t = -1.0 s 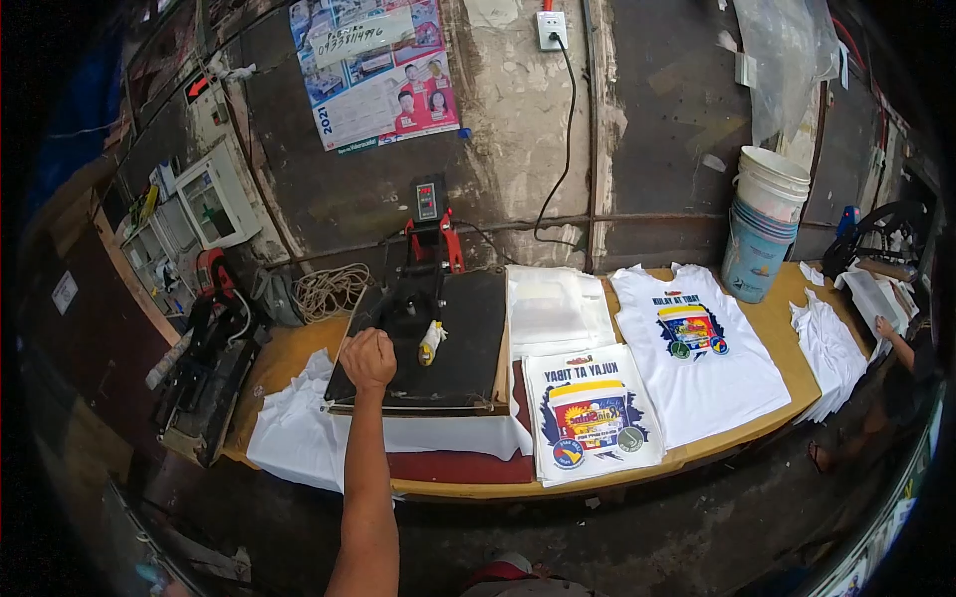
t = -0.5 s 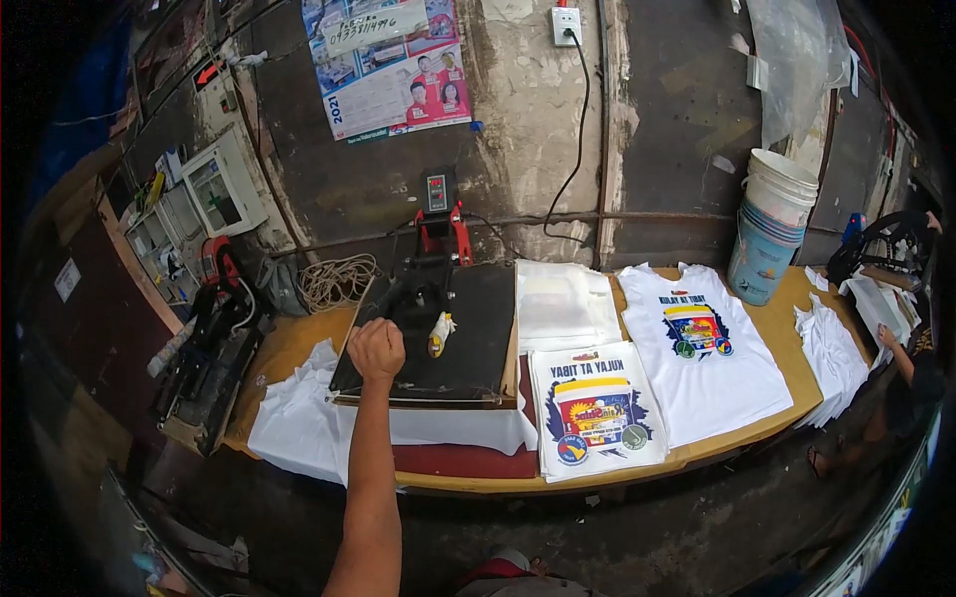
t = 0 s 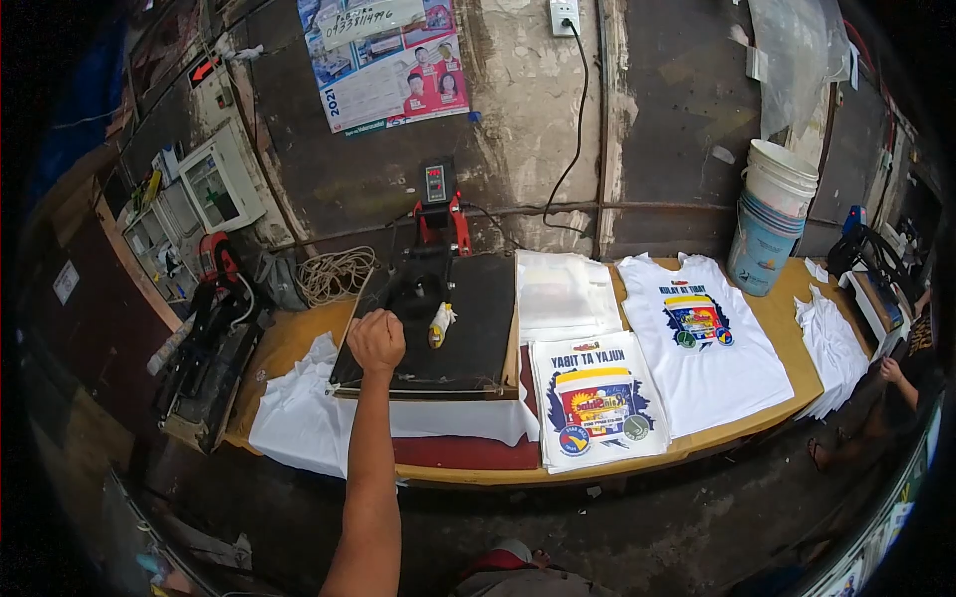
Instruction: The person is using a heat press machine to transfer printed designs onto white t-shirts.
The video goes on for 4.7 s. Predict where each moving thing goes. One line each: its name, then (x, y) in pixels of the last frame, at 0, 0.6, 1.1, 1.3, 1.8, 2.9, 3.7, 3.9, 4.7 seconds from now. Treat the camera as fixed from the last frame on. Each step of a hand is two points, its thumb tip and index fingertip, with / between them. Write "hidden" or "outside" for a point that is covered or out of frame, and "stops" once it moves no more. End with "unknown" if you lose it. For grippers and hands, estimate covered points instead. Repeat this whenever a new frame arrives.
black heat press lid with lever handle: (433, 319) (432, 319) (434, 325) (435, 328) (436, 321) (431, 290) (419, 284) stops
white transfer paper sheet: hidden hidden hidden hidden hidden hidden (418, 378) (421, 383) (675, 327)
left hand: (390, 316)/(389, 327) (391, 315)/(390, 327) (400, 319)/(399, 329) (407, 325)/(403, 335) (404, 342)/(403, 309) (285, 316)/(288, 300) (371, 407)/(371, 385) (383, 421)/(379, 415) (520, 446)/(523, 437)
right hand: outside outside (719, 588)/(742, 582) (594, 488)/(599, 464) (405, 363)/(406, 344) (383, 115)/(386, 102) (406, 294)/(400, 286) (444, 408)/(444, 425) (670, 307)/(672, 307)

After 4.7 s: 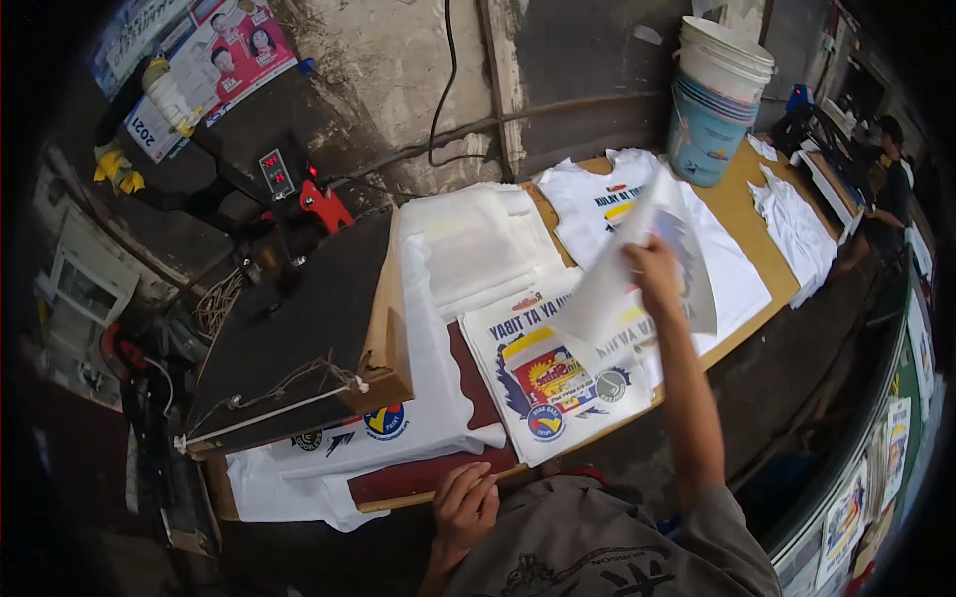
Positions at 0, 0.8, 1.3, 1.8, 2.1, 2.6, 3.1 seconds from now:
white t-shirt with colorful print: (391, 418) (391, 418) (391, 418) (391, 418) (372, 430) (348, 442) (631, 401)
white transfer paper sheet: (639, 276) (476, 236) (473, 235) (467, 247) (477, 244) stops
left hand: (489, 488)/(489, 479) (480, 511)/(478, 508) (474, 525)/(469, 519) (455, 539)/(449, 533) (280, 477)/(276, 470) (220, 468)/(223, 452) (426, 539)/(410, 495)
right hand: (628, 252)/(629, 250) (494, 284)/(498, 282) (453, 278)/(458, 275) (458, 296)/(461, 273) (495, 385)/(485, 406) (508, 354)/(501, 345) (848, 279)/(844, 256)

